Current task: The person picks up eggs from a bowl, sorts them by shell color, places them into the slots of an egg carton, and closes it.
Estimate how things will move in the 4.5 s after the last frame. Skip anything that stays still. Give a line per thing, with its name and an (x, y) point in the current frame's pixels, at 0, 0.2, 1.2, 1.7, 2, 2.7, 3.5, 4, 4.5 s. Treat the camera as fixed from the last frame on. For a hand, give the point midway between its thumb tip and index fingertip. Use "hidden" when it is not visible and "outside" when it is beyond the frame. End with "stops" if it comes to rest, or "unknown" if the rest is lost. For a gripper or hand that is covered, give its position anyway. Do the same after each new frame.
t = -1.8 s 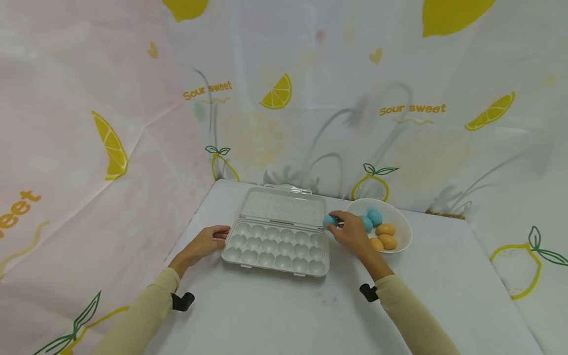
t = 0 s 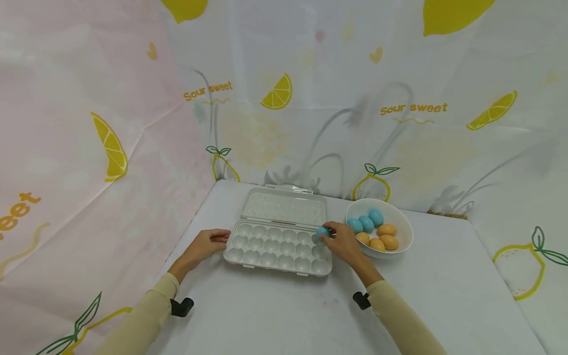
right hand: (316, 233) (315, 232) (312, 235) (311, 238) (312, 239) (327, 224) (371, 208) (374, 217) (371, 215)

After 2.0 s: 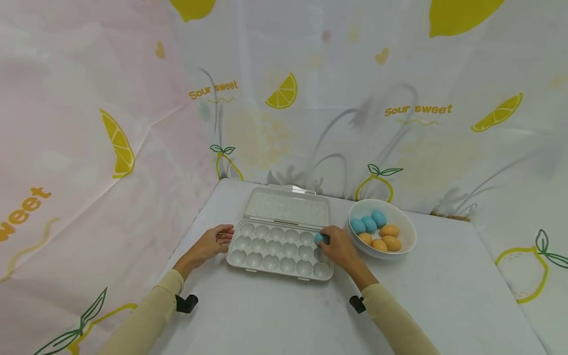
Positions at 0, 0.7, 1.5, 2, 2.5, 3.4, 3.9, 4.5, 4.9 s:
blue egg: (379, 218) (379, 218) (379, 218) (377, 219) (377, 217) (366, 205) (341, 205) (313, 225) (309, 230)
right hand: (315, 239) (330, 224) (375, 208) (377, 217) (374, 216) (362, 204) (337, 205) (308, 224) (303, 230)

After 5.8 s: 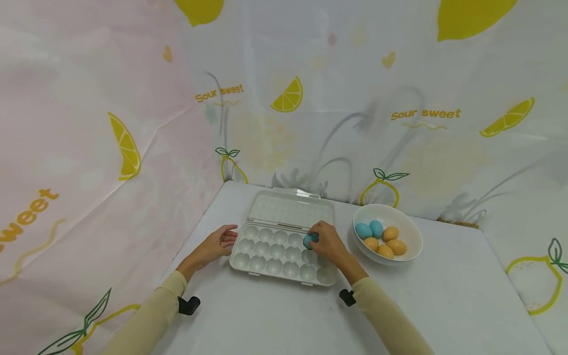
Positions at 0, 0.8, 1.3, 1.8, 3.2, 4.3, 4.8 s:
blue egg: (376, 228) (376, 228) (376, 228) (377, 229) (355, 206) (301, 232) (296, 236)
right hand: (304, 240) (340, 212) (367, 210) (371, 219) (348, 208) (292, 233) (288, 237)

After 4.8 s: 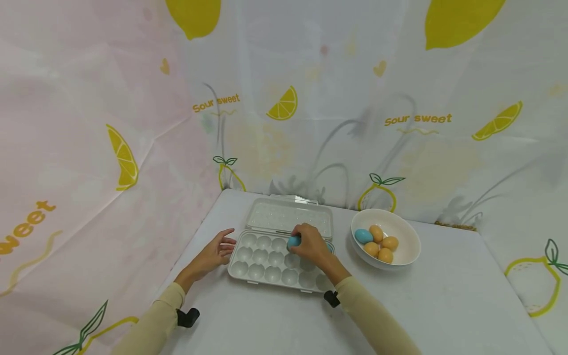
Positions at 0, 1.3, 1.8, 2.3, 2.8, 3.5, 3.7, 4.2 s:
right hand: (286, 243) (291, 236) (325, 214) (353, 217) (357, 233) (357, 236) (356, 234) (357, 229)

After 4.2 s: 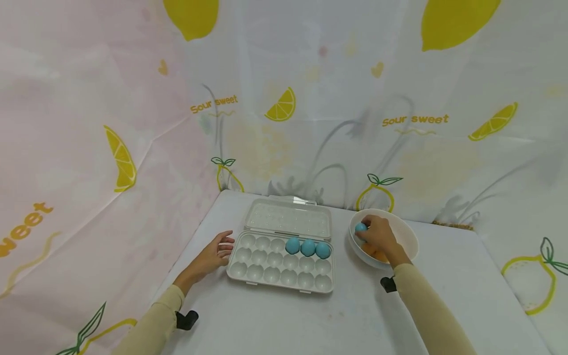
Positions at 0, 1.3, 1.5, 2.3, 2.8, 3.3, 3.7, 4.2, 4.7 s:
blue egg: (361, 229) (328, 219) (321, 221) (290, 231) (280, 238) (278, 241) stops
right hand: (355, 229) (321, 219) (314, 221) (283, 232) (272, 240) (270, 242) (269, 245) (271, 244) (286, 230)

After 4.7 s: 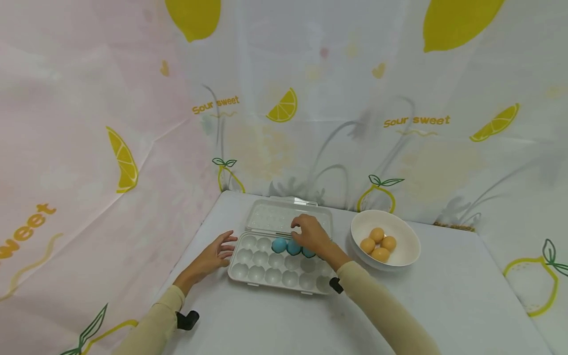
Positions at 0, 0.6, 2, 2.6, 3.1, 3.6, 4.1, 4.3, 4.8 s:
orange-brown egg: (376, 235) (376, 235) (379, 237) (378, 233) (365, 219) (357, 220) (342, 236) (338, 245) (330, 257)
right hand: (287, 231) (326, 209) (375, 236) (372, 230) (359, 216) (350, 219) (335, 235) (330, 244) (322, 257)

